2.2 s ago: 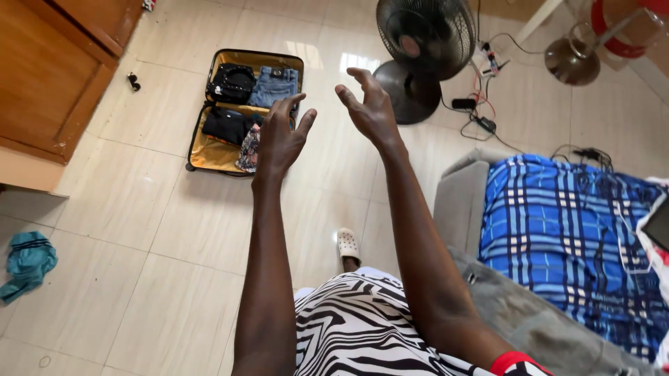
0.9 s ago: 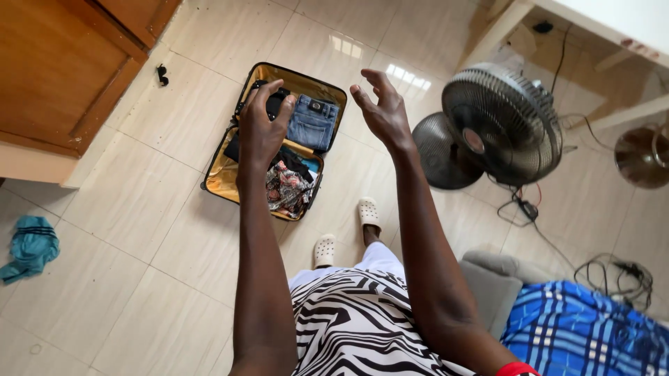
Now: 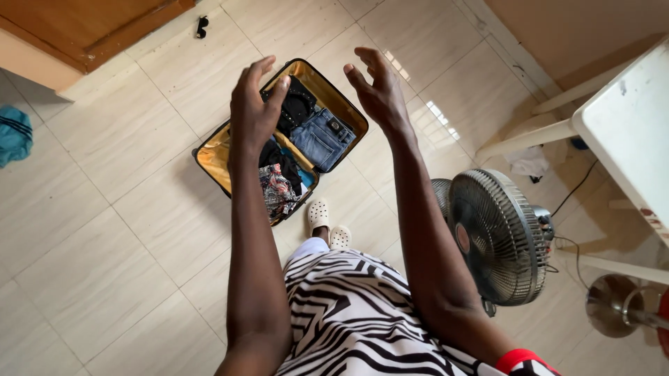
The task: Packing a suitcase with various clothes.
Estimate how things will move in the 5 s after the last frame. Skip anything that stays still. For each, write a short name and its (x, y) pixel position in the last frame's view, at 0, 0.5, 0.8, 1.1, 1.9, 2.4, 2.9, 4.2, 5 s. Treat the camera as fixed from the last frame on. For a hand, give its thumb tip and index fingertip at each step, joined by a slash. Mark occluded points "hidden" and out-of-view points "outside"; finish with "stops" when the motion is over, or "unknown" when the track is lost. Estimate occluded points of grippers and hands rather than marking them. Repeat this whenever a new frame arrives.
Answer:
blue ripped jeans: (323, 139) (323, 139) (323, 139) (323, 139) (323, 139) (323, 139) (323, 139) (326, 131) (319, 53)
left hand: (288, 77)/(273, 58) (276, 48)/(258, 30) (284, 55)/(263, 42) (295, 73)/(272, 61) (335, 122)/(315, 111) (349, 140)/(334, 132) (344, 147)/(332, 140) (339, 137)/(325, 129) (387, 36)/(342, 2)
right hand: (346, 65)/(356, 49) (352, 33)/(361, 14) (352, 25)/(357, 6) (358, 24)/(360, 7) (360, 79)/(360, 66) (363, 120)/(366, 107) (359, 141)/(359, 129) (353, 125)/(353, 118) (379, 10)/(378, 1)

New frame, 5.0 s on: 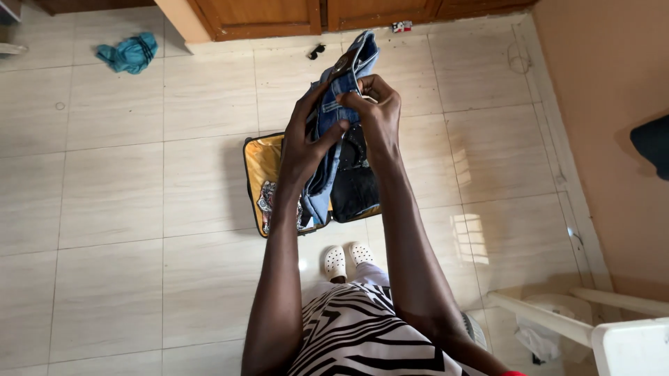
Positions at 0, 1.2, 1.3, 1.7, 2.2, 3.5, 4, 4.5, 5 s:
blue ripped jeans: (332, 115) (276, 177) (265, 192) (197, 253) (134, 325) (136, 280) (149, 276) (93, 301) (101, 323)
left hand: (342, 119)/(323, 83) (252, 191)/(244, 168) (238, 216)/(231, 187) (141, 361)/(132, 314) outside outside outside outside outside
right hand: (345, 100)/(349, 94) (289, 147)/(269, 134) (272, 166)/(252, 146) (241, 202)/(222, 183) outside/(106, 328) (92, 166)/(106, 178) (90, 155)/(92, 170) (25, 172)/(24, 185) outside/(3, 214)

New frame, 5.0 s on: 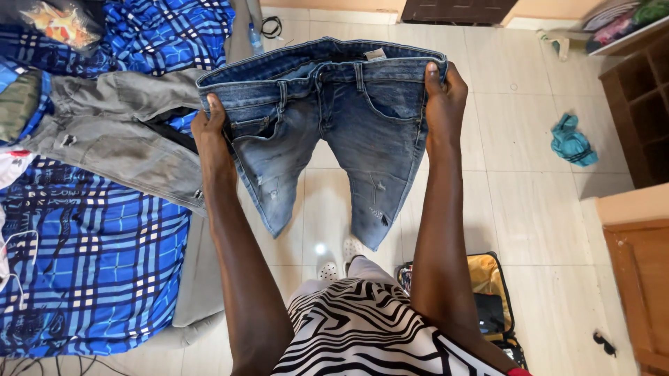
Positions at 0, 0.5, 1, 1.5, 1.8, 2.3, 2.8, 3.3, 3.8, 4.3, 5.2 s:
blue ripped jeans: (324, 123) (339, 105) (364, 74) (365, 47) (351, 38) (316, 10) (306, 32) (278, 64) (263, 124) (154, 174) (154, 174)
left hand: (208, 95)/(232, 100) (232, 77)/(252, 88) (256, 78)/(265, 94) (261, 33)/(274, 45) (241, 34)/(253, 53) (213, 21)/(227, 31) (222, 55)/(235, 64) (217, 106)/(227, 113) (168, 159)/(157, 167) (97, 100)/(100, 109) (70, 27)/(68, 37)
right hand: (430, 63)/(420, 67) (426, 35)/(418, 42) (440, 8)/(430, 18) outside outside outside outside outside (197, 44)/(193, 39) (138, 54)/(131, 57) (76, 7)/(69, 15)

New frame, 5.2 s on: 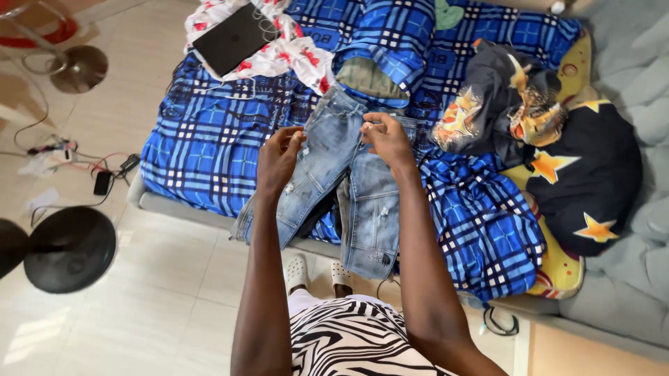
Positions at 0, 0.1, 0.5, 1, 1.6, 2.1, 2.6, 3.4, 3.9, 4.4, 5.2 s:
left hand: (298, 133)/(302, 129) (302, 131)/(303, 128) (309, 141)/(306, 138) (300, 208)/(292, 203) (220, 360)/(210, 351) outside outside outside outside outside unknown
right hand: (368, 126)/(364, 119) (369, 118)/(366, 112) (366, 110)/(361, 104) (333, 155)/(324, 151) (247, 255)/(236, 251) outside outside outside outside outside outside

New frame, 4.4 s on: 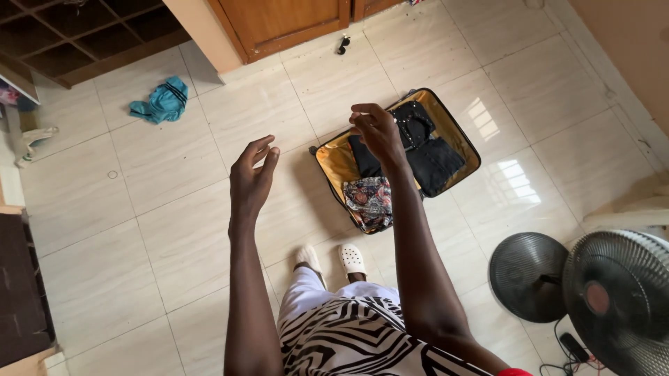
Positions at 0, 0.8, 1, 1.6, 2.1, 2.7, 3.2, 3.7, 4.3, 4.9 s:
black T-shirt: (366, 157) (366, 157) (366, 157) (366, 157) (366, 157) (366, 157) (366, 157) (382, 170) stops
left hand: (278, 150)/(274, 137) (222, 27)/(225, 25) (239, 7)/(245, 5) (328, 32)/(336, 30) (366, 80)/(374, 78) (381, 124)/(389, 121) (388, 134)/(393, 134) (380, 139)/(394, 137) (378, 139)/(389, 139) (380, 140)/(386, 139)
right hand: (354, 115)/(352, 109) (312, 21)/(315, 17) (330, 10)/(335, 10) (395, 67)/(400, 71) (395, 122)/(400, 124) (394, 154)/(399, 153) (403, 170)/(409, 164) (404, 165)/(408, 163) (399, 171)/(406, 165) (393, 170)/(403, 162)

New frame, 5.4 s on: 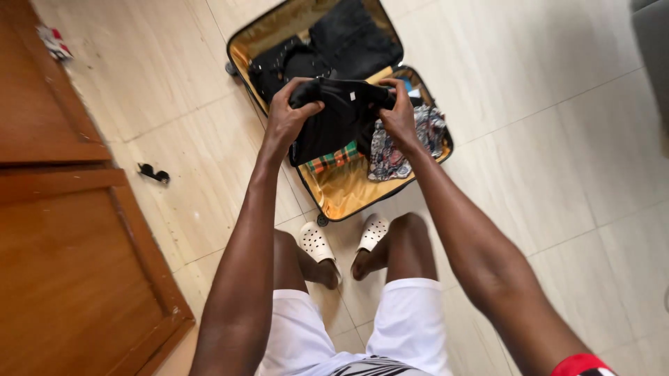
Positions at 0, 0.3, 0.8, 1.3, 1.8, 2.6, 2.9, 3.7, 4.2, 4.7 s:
black T-shirt: (332, 118) (400, 142) outside hidden hidden hidden hidden hidden hidden hidden
left hand: (322, 106)/(317, 88) (359, 111)/(356, 69) (557, 183)/(542, 128) unknown
right hand: (373, 106)/(381, 83) (448, 101)/(448, 81) outside outside unknown

